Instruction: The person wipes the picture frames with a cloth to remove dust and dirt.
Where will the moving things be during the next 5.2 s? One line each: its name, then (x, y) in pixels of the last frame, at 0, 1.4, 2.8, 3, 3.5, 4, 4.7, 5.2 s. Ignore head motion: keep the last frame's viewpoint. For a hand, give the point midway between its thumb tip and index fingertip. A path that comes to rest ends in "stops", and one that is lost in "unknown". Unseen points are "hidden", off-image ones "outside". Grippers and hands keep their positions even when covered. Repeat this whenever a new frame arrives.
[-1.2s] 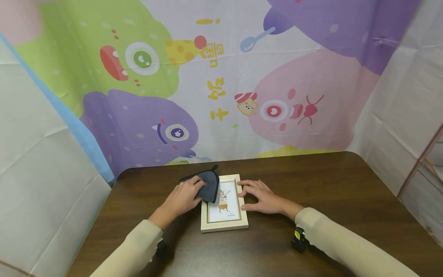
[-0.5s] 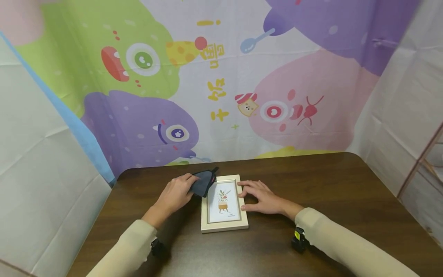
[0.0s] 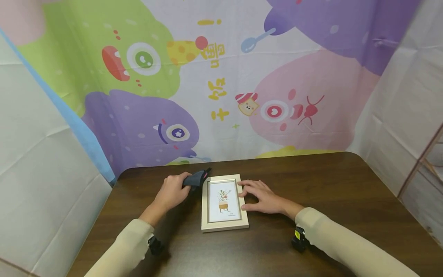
dark gray cleaning cloth: (195, 180) (196, 189) (192, 220) (194, 223) (193, 222) (194, 207) (196, 189) (196, 185)
left hand: (190, 178) (195, 179) (192, 210) (193, 213) (193, 210) (193, 196) (195, 179) (195, 175)

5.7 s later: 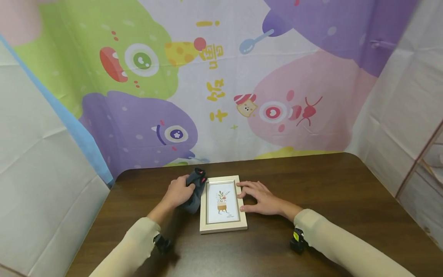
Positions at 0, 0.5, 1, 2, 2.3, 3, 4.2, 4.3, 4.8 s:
dark gray cleaning cloth: (196, 189) (194, 205) (193, 221) (193, 211) (195, 206) (195, 190) (188, 188) (187, 188) (187, 203)
left hand: (194, 181) (193, 191) (195, 208) (193, 195) (194, 189) (194, 179) (186, 178) (185, 178) (184, 193)

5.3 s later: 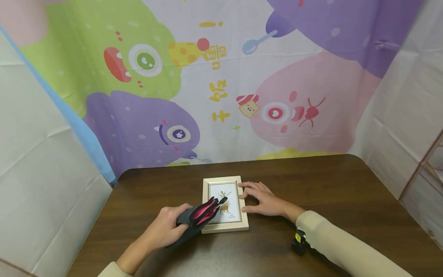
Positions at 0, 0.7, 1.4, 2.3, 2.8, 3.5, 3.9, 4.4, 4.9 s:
dark gray cleaning cloth: (193, 221) (208, 226) (218, 229) (241, 230) (240, 230) (222, 231) (211, 229) (217, 230) (227, 231)
left hand: (192, 213) (204, 227) (216, 232) (241, 234) (241, 233) (218, 233) (207, 230) (214, 234) (225, 234)

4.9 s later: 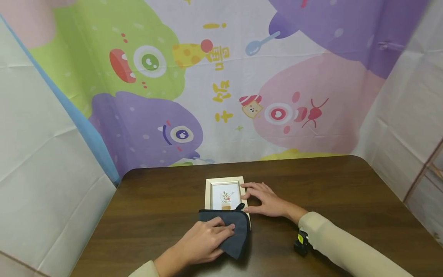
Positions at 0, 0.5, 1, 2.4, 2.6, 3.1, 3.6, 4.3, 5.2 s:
dark gray cleaning cloth: (229, 231) (240, 231) (239, 230) (215, 237) (215, 240) (216, 241) (217, 241) (235, 242) (240, 241)
left hand: (228, 234) (240, 234) (238, 233) (211, 240) (210, 244) (211, 244) (213, 245) (232, 245) (236, 244)

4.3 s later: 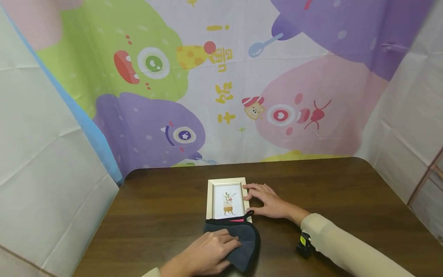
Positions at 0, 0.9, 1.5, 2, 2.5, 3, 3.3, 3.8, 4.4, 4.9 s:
dark gray cleaning cloth: (237, 242) (242, 242) (222, 243) (218, 243) (226, 243) (241, 242) (249, 242) (247, 242) (226, 239) (221, 238)
left hand: (234, 246) (238, 245) (217, 247) (214, 246) (223, 244) (239, 243) (247, 243) (243, 244) (219, 243) (213, 241)

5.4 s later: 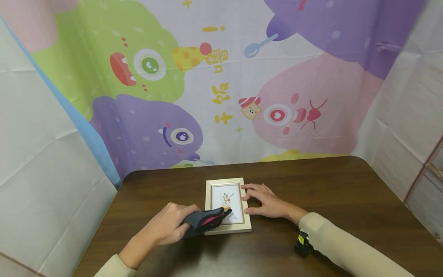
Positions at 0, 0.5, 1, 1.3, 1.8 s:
dark gray cleaning cloth: (201, 222) (185, 199) (177, 180) (178, 182) (185, 200)
left hand: (195, 215) (177, 189) (169, 173) (174, 176) (183, 201)

